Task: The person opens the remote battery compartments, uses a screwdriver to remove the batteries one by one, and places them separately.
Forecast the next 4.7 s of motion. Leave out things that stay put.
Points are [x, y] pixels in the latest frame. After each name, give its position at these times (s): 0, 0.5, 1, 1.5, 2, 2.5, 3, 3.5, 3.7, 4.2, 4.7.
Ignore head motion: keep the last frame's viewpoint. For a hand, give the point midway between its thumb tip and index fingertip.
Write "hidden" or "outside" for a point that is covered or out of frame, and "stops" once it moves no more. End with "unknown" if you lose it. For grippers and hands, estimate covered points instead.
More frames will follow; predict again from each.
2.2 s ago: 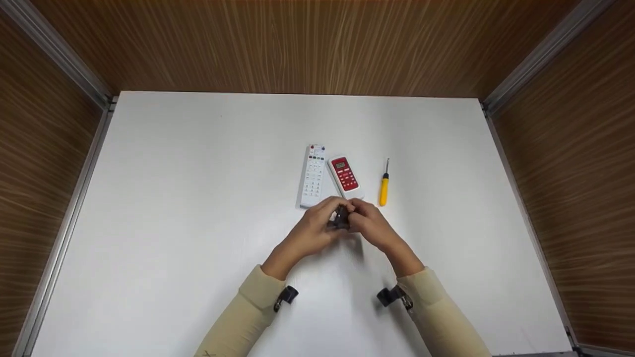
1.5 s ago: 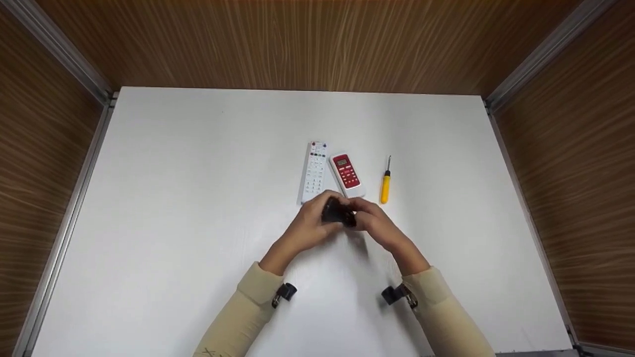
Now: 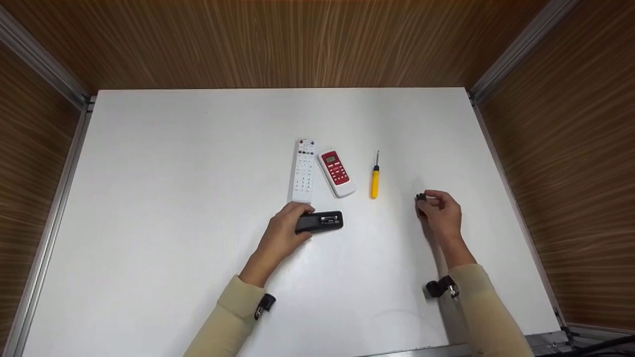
yellow-handled screwdriver: [375, 176] [375, 176] [375, 176] [375, 176] [375, 177] [375, 191] [370, 203] [355, 220] [353, 220] [347, 217] [341, 219]
right hand: [426, 194] [423, 196] [415, 195] [385, 177] [378, 178] [380, 186] [366, 202] [355, 217] [353, 218] [348, 216] [344, 218]

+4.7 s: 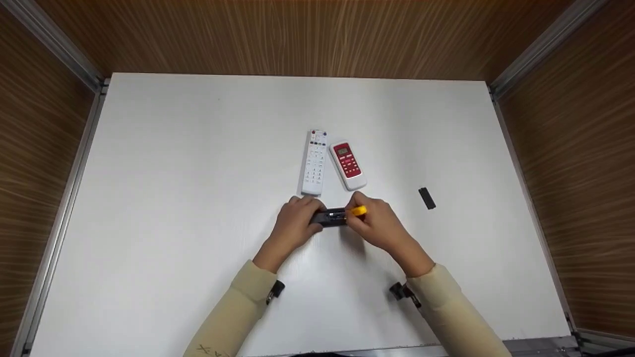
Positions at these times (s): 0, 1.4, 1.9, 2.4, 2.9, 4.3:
yellow-handled screwdriver: [351, 212] [360, 209] [351, 208] [361, 227] [362, 237] [345, 226]
right hand: [355, 212] [361, 209] [353, 207] [361, 224] [359, 235] [338, 223]

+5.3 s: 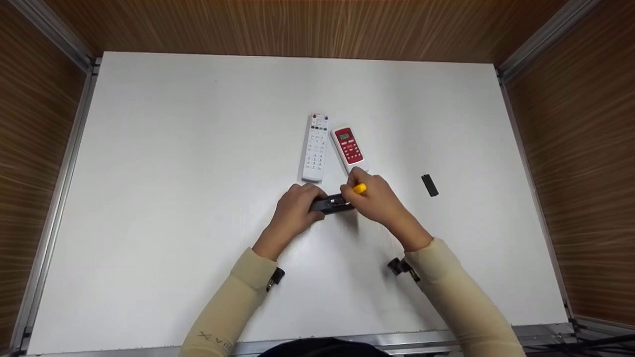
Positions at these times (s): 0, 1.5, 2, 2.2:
yellow-handled screwdriver: [354, 192] [357, 208] [350, 188] [339, 176]
right hand: [352, 187] [356, 206] [348, 190] [338, 180]

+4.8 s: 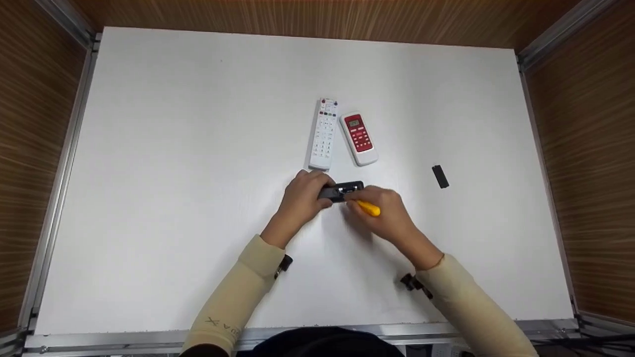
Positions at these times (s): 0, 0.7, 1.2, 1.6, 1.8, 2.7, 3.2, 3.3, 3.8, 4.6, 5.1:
yellow-handled screwdriver: [361, 204] [351, 206] [355, 213] [386, 195] [383, 190] [389, 172] [386, 185] [385, 184] [391, 191] [381, 191] [381, 188]
right hand: [352, 199] [350, 199] [357, 208] [386, 190] [385, 188] [387, 171] [390, 181] [389, 180] [395, 185] [385, 186] [385, 182]

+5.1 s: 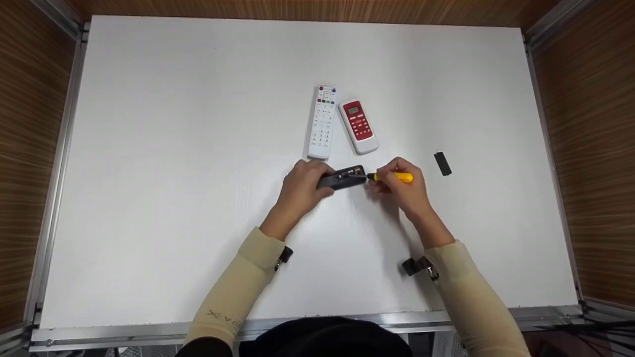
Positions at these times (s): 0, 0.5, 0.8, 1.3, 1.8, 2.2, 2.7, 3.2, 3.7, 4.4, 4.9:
yellow-handled screwdriver: [382, 177] [380, 175] [381, 176] [382, 179] [378, 181] [374, 190] [375, 189] [369, 192] [370, 191] stops
black and gold battery: [350, 174] [346, 163] [339, 136] stops
black and gold battery: [348, 174] [349, 174] [349, 174] [349, 174] [348, 174] [349, 174] [348, 175] [348, 174] [348, 173] [342, 156] [340, 147]
right hand: [385, 171] [384, 168] [384, 169] [385, 172] [378, 176] [374, 184] [378, 185] [375, 187] [375, 185] stops

